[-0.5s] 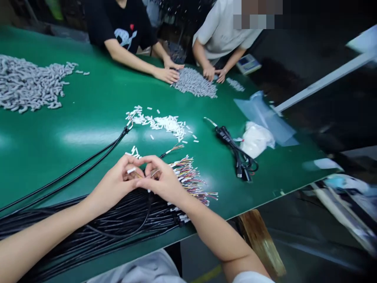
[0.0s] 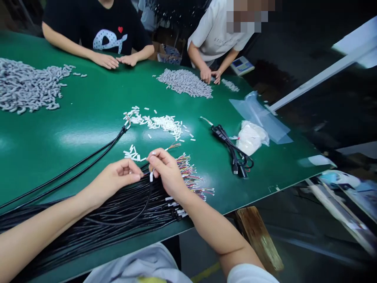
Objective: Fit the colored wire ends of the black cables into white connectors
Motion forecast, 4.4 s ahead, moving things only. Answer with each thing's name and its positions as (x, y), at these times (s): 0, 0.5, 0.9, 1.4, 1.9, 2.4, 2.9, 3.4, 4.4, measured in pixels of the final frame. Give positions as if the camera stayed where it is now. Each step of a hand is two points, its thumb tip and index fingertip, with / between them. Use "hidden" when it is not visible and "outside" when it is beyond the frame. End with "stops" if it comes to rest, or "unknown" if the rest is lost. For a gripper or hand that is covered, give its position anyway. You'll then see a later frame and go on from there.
black cable with colored wire ends: (140, 214) (136, 211) (136, 210) (137, 210) (137, 210) (140, 209) stops
small white connector: hidden hidden hidden hidden hidden (139, 159) (138, 168) stops
left hand: (145, 174)/(138, 175) (139, 165)/(131, 158) (137, 164)/(130, 158) (137, 165)/(131, 158) (137, 167)/(133, 158) (139, 159)/(141, 155) (142, 171)/(142, 166) (143, 172)/(142, 167) (143, 166)/(140, 166)
right hand: (146, 155)/(148, 159) (143, 161)/(149, 150) (141, 167)/(140, 159) (139, 170)/(139, 166) (140, 169)/(138, 170) (141, 170)/(140, 172) (147, 168)/(147, 173) (146, 168)/(146, 172) (146, 167)/(143, 170)

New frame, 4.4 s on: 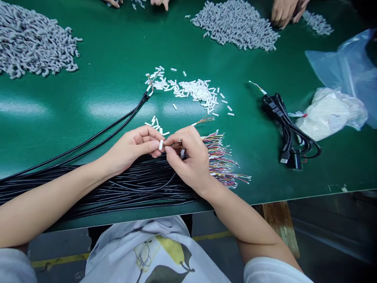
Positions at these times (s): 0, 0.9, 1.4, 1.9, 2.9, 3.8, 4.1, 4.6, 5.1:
left hand: (166, 143)/(162, 143) (163, 144)/(157, 145) (160, 146)/(157, 147) (164, 145)/(167, 138) (165, 148)/(168, 144) (166, 149)/(168, 143) (166, 150)/(169, 144) (165, 152)/(169, 146) (164, 152)/(168, 145)

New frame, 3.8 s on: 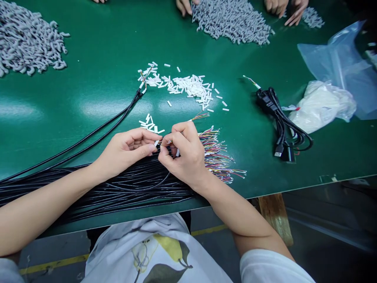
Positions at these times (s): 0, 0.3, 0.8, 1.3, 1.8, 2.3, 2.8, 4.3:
small white connector: (156, 144) (157, 144) (157, 146) (157, 145) (157, 144) (157, 145) (143, 135) hidden
left hand: (161, 148)/(163, 141) (161, 148)/(164, 142) (160, 150)/(164, 144) (158, 150)/(163, 143) (159, 150)/(160, 143) (162, 151)/(161, 144) (146, 135)/(145, 134) (143, 131)/(138, 132)
right hand: (166, 143)/(165, 149) (166, 143)/(165, 149) (165, 144)/(163, 149) (166, 143)/(162, 148) (164, 143)/(163, 148) (163, 143)/(162, 148) (167, 127)/(167, 129) (163, 130)/(168, 135)

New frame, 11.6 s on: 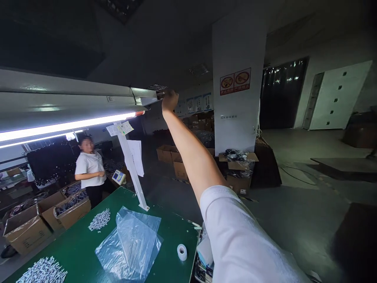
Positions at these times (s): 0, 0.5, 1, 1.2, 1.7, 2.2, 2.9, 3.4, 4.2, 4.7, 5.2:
slim white tube: (161, 95) (176, 102) outside hidden hidden hidden hidden hidden hidden hidden hidden
right hand: (167, 92)/(164, 90) (185, 101)/(175, 97) outside unknown

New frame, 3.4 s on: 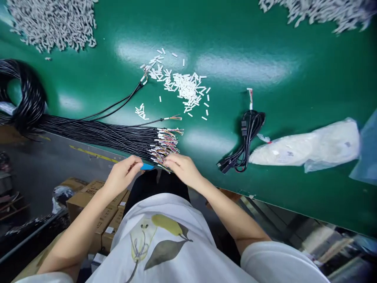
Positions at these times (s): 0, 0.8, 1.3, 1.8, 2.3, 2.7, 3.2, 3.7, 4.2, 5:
black cable with colored wire ends: hidden hidden hidden hidden hidden hidden (146, 123) (143, 126) (147, 136) (147, 136)
black cable with colored wire ends: (144, 123) (154, 117) (151, 117) (150, 118) (147, 118) (149, 122) (144, 127) (144, 127) hidden hidden
left hand: (142, 163)/(141, 166) (155, 121)/(156, 118) (127, 108)/(125, 102) (143, 126)/(146, 119) (142, 123)/(144, 117) (142, 125)/(145, 122) (141, 123)/(142, 115) (139, 125)/(140, 120) (141, 136)/(143, 133) (145, 135)/(149, 132)
right hand: (165, 159)/(165, 166) (193, 129)/(187, 130) (195, 129)/(191, 129) (192, 133)/(191, 130) (193, 132)/(192, 130) (193, 132)/(192, 130) (201, 125)/(194, 126) (194, 131)/(192, 130) (192, 134)/(191, 130) (193, 130)/(191, 129)

